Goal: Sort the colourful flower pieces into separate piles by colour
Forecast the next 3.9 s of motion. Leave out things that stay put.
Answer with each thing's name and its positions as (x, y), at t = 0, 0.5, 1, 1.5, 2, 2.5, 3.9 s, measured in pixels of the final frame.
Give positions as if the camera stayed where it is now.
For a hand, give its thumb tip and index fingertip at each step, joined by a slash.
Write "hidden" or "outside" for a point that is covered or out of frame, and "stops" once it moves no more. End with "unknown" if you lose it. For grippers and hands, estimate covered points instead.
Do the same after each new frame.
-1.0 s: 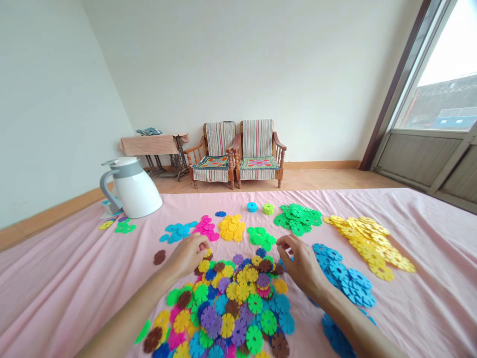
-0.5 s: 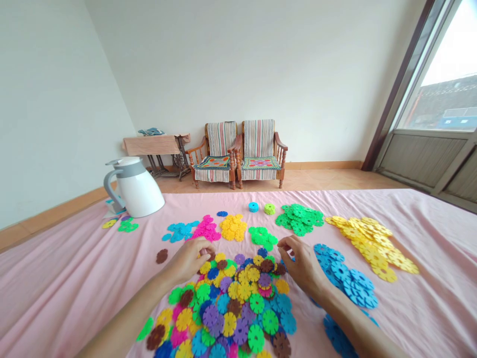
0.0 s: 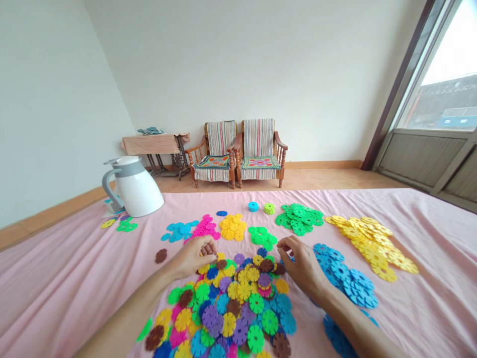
brown flower piece: (206, 251) (206, 256) (174, 258) (143, 260) stops
brown flower piece: (213, 265) (217, 264) (159, 251) (160, 251) (160, 251) hidden hidden
brown flower piece: (199, 270) (199, 270) (199, 270) (199, 270) (201, 266) hidden (153, 265)
brown flower piece: hidden hidden (198, 245) (198, 245) (198, 245) (197, 248) (161, 250)
left hand: (216, 259)/(217, 256) (215, 265)/(212, 265) (164, 253)/(164, 249) (194, 274)/(205, 270) (196, 274)/(205, 267) (194, 248)/(193, 246) (134, 342)/(149, 325)
right hand: (283, 250)/(277, 252) (283, 249)/(278, 252) (282, 250)/(277, 251) (283, 250)/(278, 251) (282, 250)/(277, 252) (281, 250)/(277, 253) (276, 271)/(259, 267)

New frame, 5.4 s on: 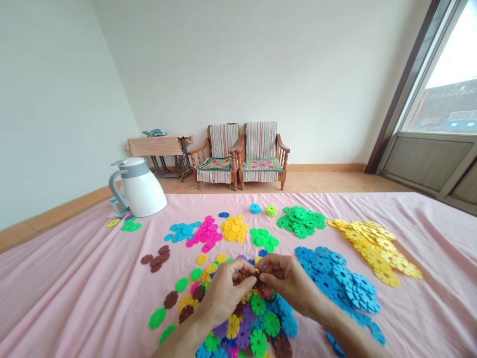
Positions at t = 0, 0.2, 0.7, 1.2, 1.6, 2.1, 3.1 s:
brown flower piece: (257, 277) (228, 256) (188, 259) (147, 262) stops
left hand: (258, 278)/(255, 277) (226, 258)/(225, 262) (159, 248)/(157, 246) (211, 254)/(215, 252) (260, 283)/(265, 270) (241, 269)/(250, 266) (239, 279)/(243, 279)
right hand: (258, 275)/(255, 275) (267, 263)/(263, 267) (286, 255)/(281, 260) (287, 278)/(281, 276) (285, 279)/(281, 279) (286, 276)/(276, 279) (292, 283)/(286, 278)

